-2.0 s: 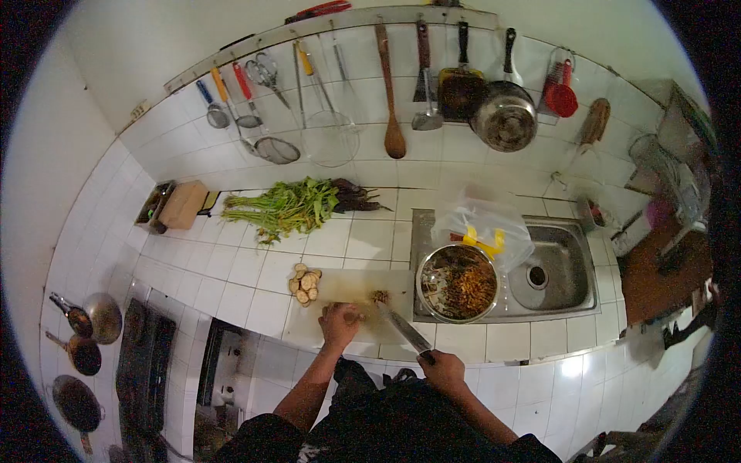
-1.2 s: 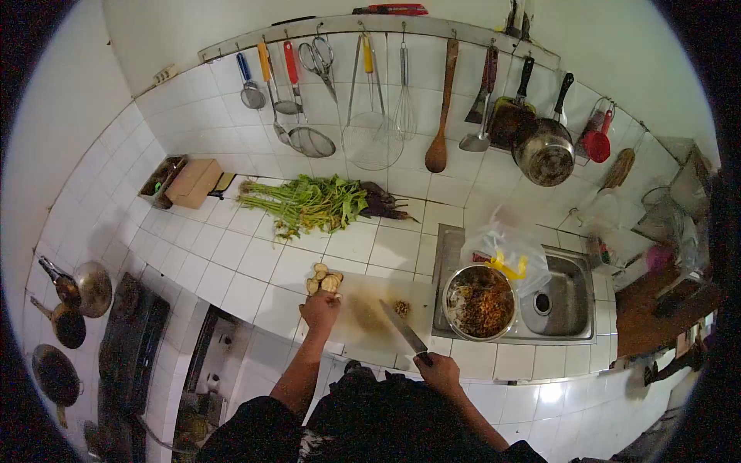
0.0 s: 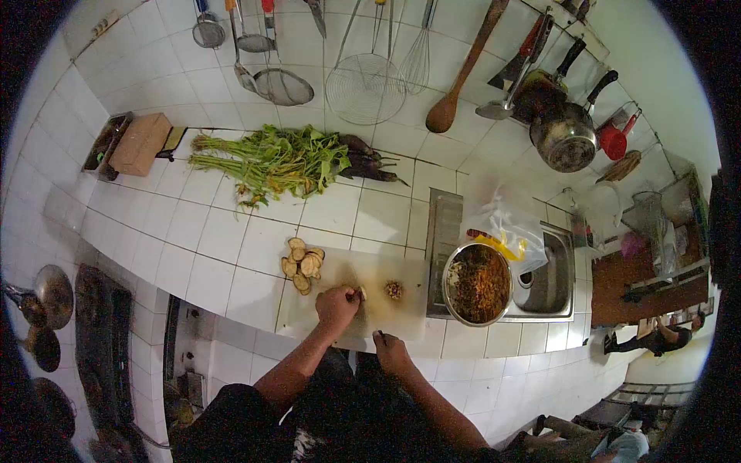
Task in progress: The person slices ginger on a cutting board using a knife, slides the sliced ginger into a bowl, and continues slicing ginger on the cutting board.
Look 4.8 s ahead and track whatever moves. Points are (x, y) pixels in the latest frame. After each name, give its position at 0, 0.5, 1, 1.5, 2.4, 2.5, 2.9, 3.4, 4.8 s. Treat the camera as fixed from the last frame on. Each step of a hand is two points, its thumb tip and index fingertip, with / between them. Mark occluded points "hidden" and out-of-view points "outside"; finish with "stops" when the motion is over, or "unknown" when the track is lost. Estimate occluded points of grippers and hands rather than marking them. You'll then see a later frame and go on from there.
kitchen knife with black handle: (375, 323) (377, 328) (371, 329) (378, 327) (369, 334) (368, 333) (367, 327) (377, 317) (397, 330)
left hand: (358, 294)/(353, 292) (357, 296)/(351, 293) (356, 297)/(350, 294) (356, 296)/(352, 293) (356, 296)/(352, 294) (356, 296)/(352, 294) (357, 294)/(351, 293) (350, 285)/(347, 284) (365, 294)/(371, 283)
right hand: (376, 334)/(379, 343) (378, 341)/(382, 350) (375, 344)/(376, 354) (382, 340)/(384, 348) (370, 350)/(373, 359) (368, 349)/(371, 358) (368, 343)/(370, 350) (383, 348)/(390, 350) (398, 363)/(407, 362)

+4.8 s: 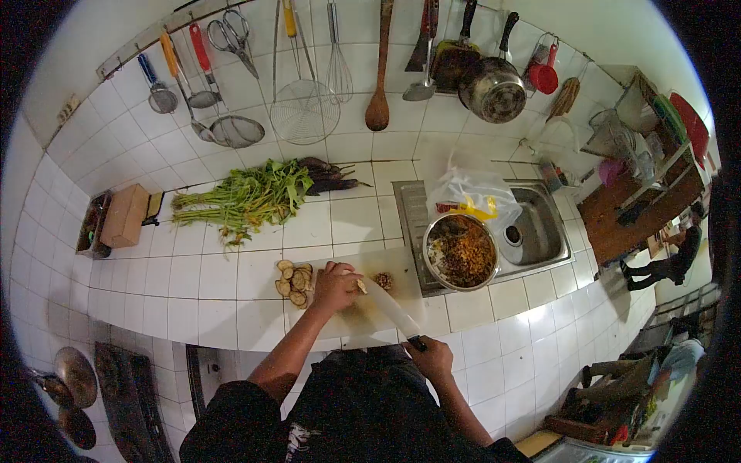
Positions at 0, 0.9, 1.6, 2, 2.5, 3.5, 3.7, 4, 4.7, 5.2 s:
kitchen knife with black handle: (396, 315) (396, 310) (382, 320) (379, 311) (381, 319) (374, 306) (379, 311) stops
piece of sliced ginger: (360, 285) (346, 278) (358, 288) (357, 288) (356, 288) stops
left hand: (356, 290)/(359, 279) (340, 284)/(341, 275) (356, 291)/(356, 286) (355, 292)/(356, 286) (354, 292)/(355, 286) (351, 291)/(352, 287) stops
right hand: (406, 345)/(415, 343) (405, 341)/(415, 341) (390, 335)/(396, 345) (387, 325)/(394, 333) (389, 333)/(396, 343) (383, 325)/(391, 333) (386, 330)/(393, 339) stops

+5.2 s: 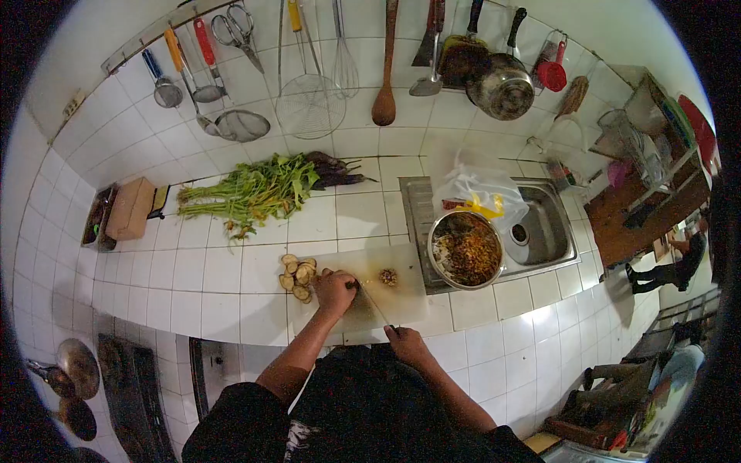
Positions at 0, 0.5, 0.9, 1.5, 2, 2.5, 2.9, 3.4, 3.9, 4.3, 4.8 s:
kitchen knife with black handle: (379, 310) (378, 308) (377, 310) (379, 310) (375, 307) (378, 307) (373, 301) (374, 300) (369, 307) (391, 302) (400, 307)
left hand: (353, 289)/(353, 283) (352, 289)/(350, 283) (352, 288)/(351, 283) (350, 285)/(346, 278) (349, 286)/(346, 278) (351, 286)/(348, 278) (350, 281)/(341, 268) (349, 284)/(340, 269) (345, 284)/(339, 271) (358, 283)/(347, 273) (384, 280)/(363, 259)
right hand: (386, 327)/(394, 338) (387, 324)/(393, 332) (385, 324)/(390, 329) (389, 325)/(395, 331) (384, 322)/(391, 330) (386, 322)/(395, 332) (381, 316)/(391, 328) (385, 320)/(392, 327) (380, 327)/(387, 335) (398, 325)/(404, 332) (403, 336)/(411, 337)

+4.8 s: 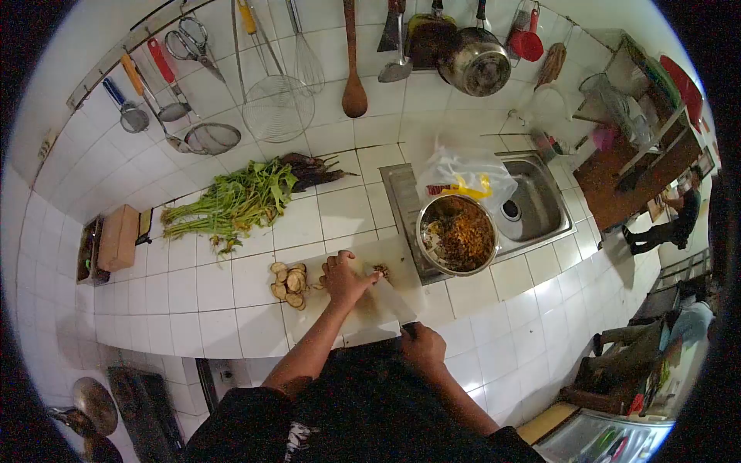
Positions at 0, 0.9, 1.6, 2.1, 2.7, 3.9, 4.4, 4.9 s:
kitchen knife with black handle: (396, 302) (410, 306) (415, 287) (409, 290) (396, 298) (389, 308) stops
small bundle of ginger strips: hidden hidden (327, 283) (338, 284) (351, 288) stops
left hand: (376, 277)/(352, 258) (366, 272)/(363, 269) (324, 291)/(320, 279) (336, 285)/(331, 282) (343, 292)/(340, 284) (355, 291)/(353, 285) stops
right hand: (402, 332)/(412, 331) (423, 339)/(432, 340) (428, 317)/(437, 317) (428, 318)/(435, 317) (417, 323)/(424, 321) (399, 322)/(410, 330) stops

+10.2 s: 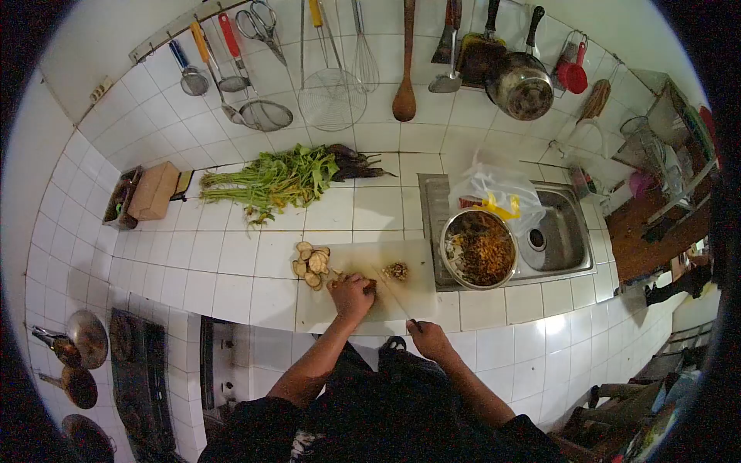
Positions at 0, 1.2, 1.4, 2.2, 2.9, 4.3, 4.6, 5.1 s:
kitchen knife with black handle: (401, 304) (420, 304) (425, 305) (429, 299) (408, 305) (402, 305) stops
small bundle of ginger strips: hidden hidden hidden (349, 276) (375, 280) stops
left hand: (370, 289)/(369, 283) (399, 275)/(379, 263) (396, 267)/(380, 261) (352, 271)/(346, 265) (374, 284)/(374, 277) stops
right hand: (409, 323)/(415, 334) (429, 331)/(438, 331) (435, 334)/(443, 334) (435, 328)/(442, 331) (421, 332)/(425, 337) (411, 324)/(417, 335) stops

